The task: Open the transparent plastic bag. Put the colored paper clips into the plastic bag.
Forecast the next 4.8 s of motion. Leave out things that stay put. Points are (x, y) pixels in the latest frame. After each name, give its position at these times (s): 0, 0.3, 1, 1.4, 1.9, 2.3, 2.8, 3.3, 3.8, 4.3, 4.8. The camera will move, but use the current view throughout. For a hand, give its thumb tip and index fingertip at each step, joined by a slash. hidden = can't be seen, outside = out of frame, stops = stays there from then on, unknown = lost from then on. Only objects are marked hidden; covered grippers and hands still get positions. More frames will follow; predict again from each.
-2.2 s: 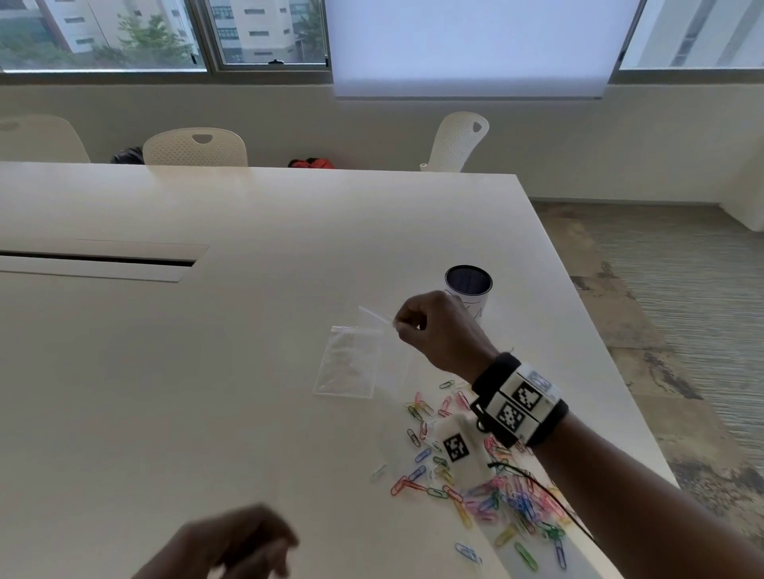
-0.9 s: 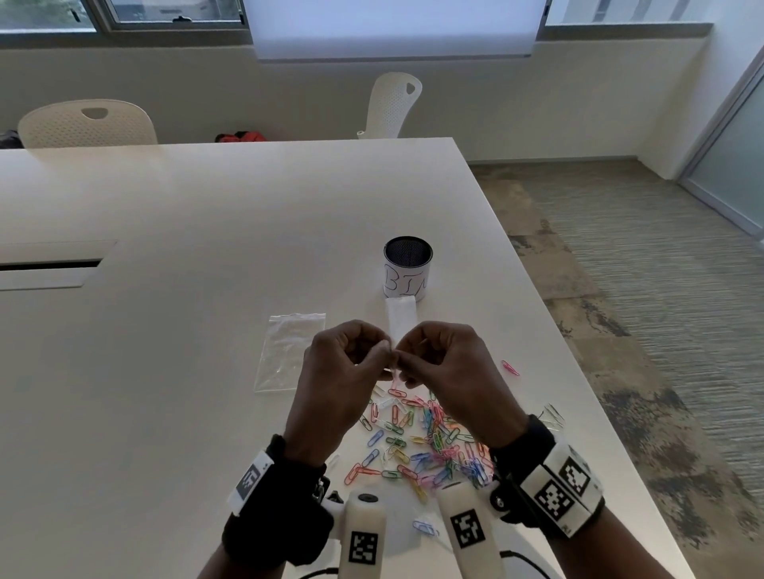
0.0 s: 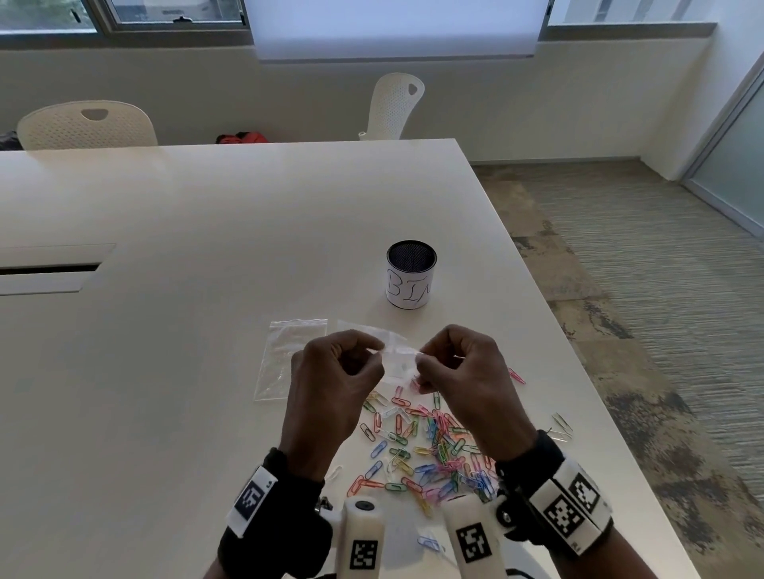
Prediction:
transparent zip plastic bag: (392, 355) (386, 339) (393, 334) (403, 353) (388, 348) (374, 370) (338, 381) (313, 397) (326, 396) (335, 395) (350, 394)
left hand: (385, 356)/(387, 344) (395, 362)/(398, 349) (384, 358)/(378, 348) (390, 380)/(389, 367) (374, 363)/(369, 355) (405, 447)/(379, 316) (354, 420)/(346, 359) (329, 434)/(316, 380) (340, 434)/(327, 381) (349, 432)/(335, 379) (368, 431)/(351, 376)
right hand: (415, 358)/(422, 357) (398, 350)/(401, 343) (402, 366)/(422, 347) (412, 347)/(424, 339) (409, 359)/(419, 351) (407, 365)/(414, 364) (412, 347)/(418, 346) (365, 442)/(352, 395) (389, 447)/(365, 408) (395, 410)/(393, 412) (399, 374)/(395, 366)

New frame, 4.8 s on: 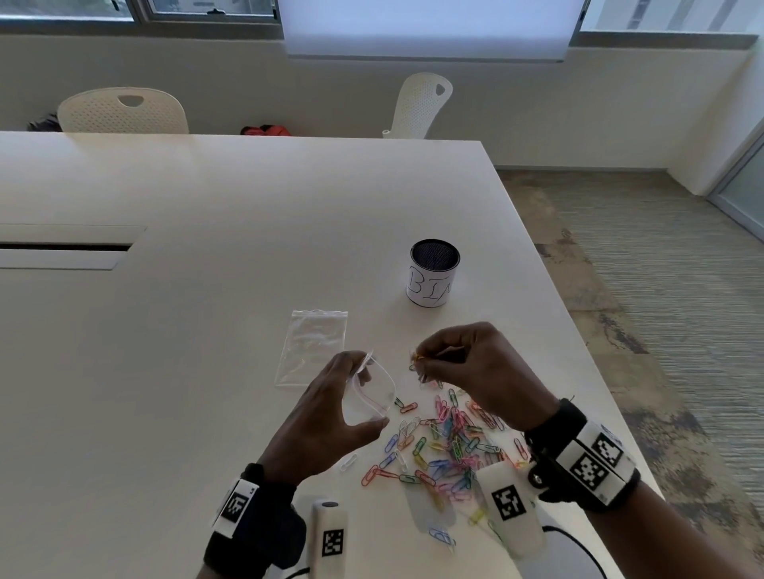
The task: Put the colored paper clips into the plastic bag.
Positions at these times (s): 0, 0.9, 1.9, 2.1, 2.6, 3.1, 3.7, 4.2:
transparent zip plastic bag: (371, 384) (348, 382) (335, 381) (344, 381) (368, 386) (389, 392) stops
pile of colored paper clips: (445, 444) (445, 444) (448, 450) (449, 456) (460, 454) (467, 458) stops
small bunch of colored paper clips: hidden hidden hidden hidden hidden (440, 413) (409, 381) hidden
left hand: (387, 422)/(372, 368) (362, 414)/(348, 365) (352, 411)/(338, 364) (360, 413)/(348, 365) (383, 417)/(373, 367) (402, 423)/(391, 370) stops
right hand: (422, 369)/(418, 360) (402, 384)/(394, 376) (398, 456)/(390, 442) (415, 469)/(393, 412) (413, 433)/(407, 433) (443, 417)/(440, 415) (410, 374)/(406, 368) (422, 362)/(415, 353)

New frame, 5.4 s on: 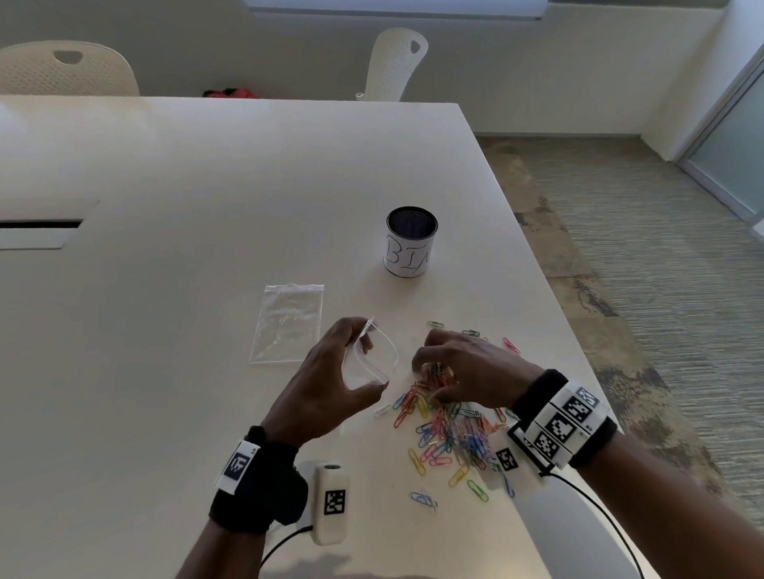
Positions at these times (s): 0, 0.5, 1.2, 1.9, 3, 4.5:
small bunch of colored paper clips: hidden (436, 366) (405, 336) hidden hidden hidden
right hand: (429, 401)/(413, 371) (433, 372)/(431, 371) (415, 341)/(412, 331) (396, 329)/(389, 320) (459, 398)/(455, 351) (369, 359)/(364, 360)

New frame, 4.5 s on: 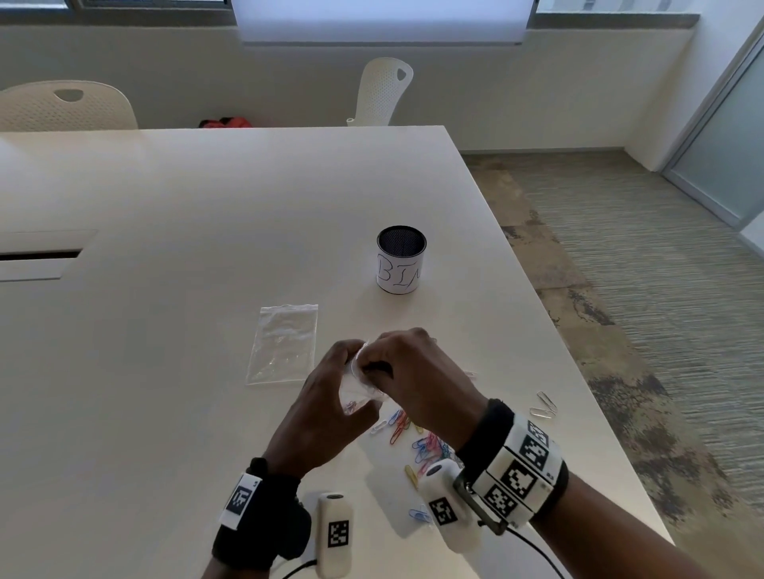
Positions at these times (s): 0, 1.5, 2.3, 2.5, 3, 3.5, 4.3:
transparent zip plastic bag: (357, 382) (368, 374) (368, 378) (371, 376) (365, 385) (363, 375) (357, 376)
small bunch of colored paper clips: hidden (443, 396) (448, 373) (435, 353) (375, 377) hidden hidden
left hand: (378, 401)/(374, 355) (380, 403)/(365, 356) (384, 401)/(367, 358) (385, 402)/(369, 358) (380, 403)/(368, 356) (375, 400)/(359, 359) (373, 399)/(353, 358)
right hand: (362, 375)/(357, 377) (442, 414)/(424, 391) (456, 372)/(452, 367) (444, 354)/(440, 345) (371, 369)/(361, 361) (408, 346)/(403, 339) (420, 410)/(404, 374)

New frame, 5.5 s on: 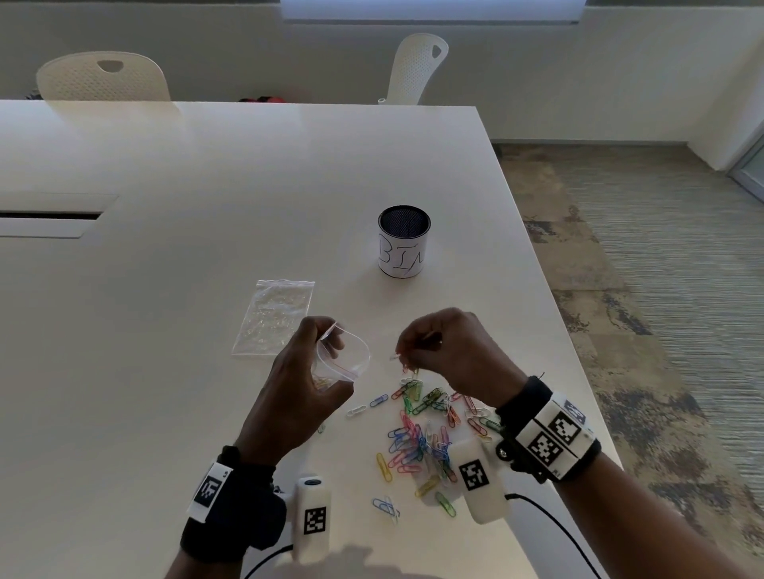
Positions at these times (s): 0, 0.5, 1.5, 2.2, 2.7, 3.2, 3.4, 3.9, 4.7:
small bunch of colored paper clips: (406, 362) (342, 352) hidden hidden hidden hidden hidden hidden hidden
small bunch of colored paper clips: hidden hidden (422, 398) (416, 406) (421, 404) (378, 346) (351, 347) hidden hidden
right hand: (406, 359)/(403, 351) (338, 346)/(326, 336) (445, 397)/(435, 377) (414, 424)/(390, 388) (420, 403)/(415, 402) (385, 350)/(383, 339) (355, 349)/(355, 336) (370, 338)/(361, 333) (421, 407)/(405, 388)

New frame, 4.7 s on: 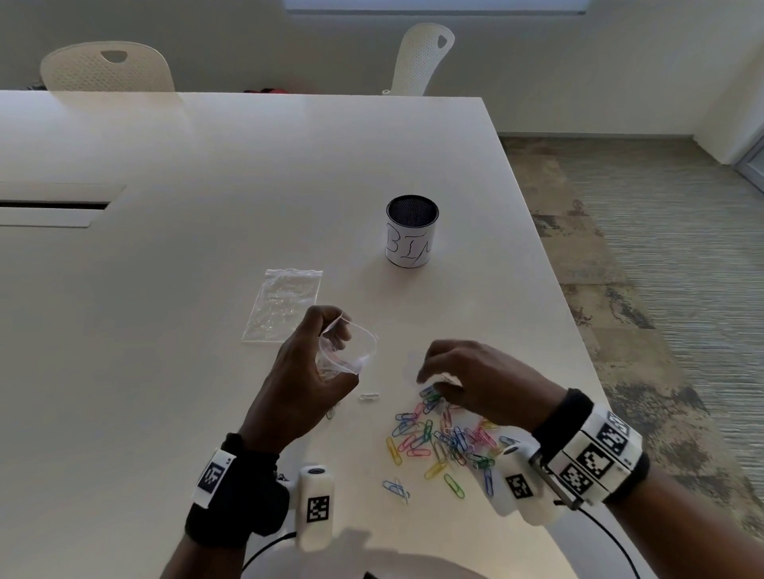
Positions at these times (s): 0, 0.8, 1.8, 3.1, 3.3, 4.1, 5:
transparent zip plastic bag: (346, 349) (360, 358) (358, 365) (360, 361) (359, 362) (363, 364) (356, 367)
small bunch of colored paper clips: (431, 395) (438, 410) (371, 361) hidden hidden hidden hidden
small bunch of colored paper clips: hidden hidden hidden (488, 414) (469, 415) (458, 385) (364, 361)
left hand: (360, 371)/(346, 328) (373, 381)/(362, 337) stops
right hand: (430, 392)/(414, 374) (437, 403)/(433, 406) (371, 349)/(358, 339) (465, 459)/(483, 403) (453, 448)/(460, 395) (462, 383)/(459, 378) (375, 350)/(360, 343)

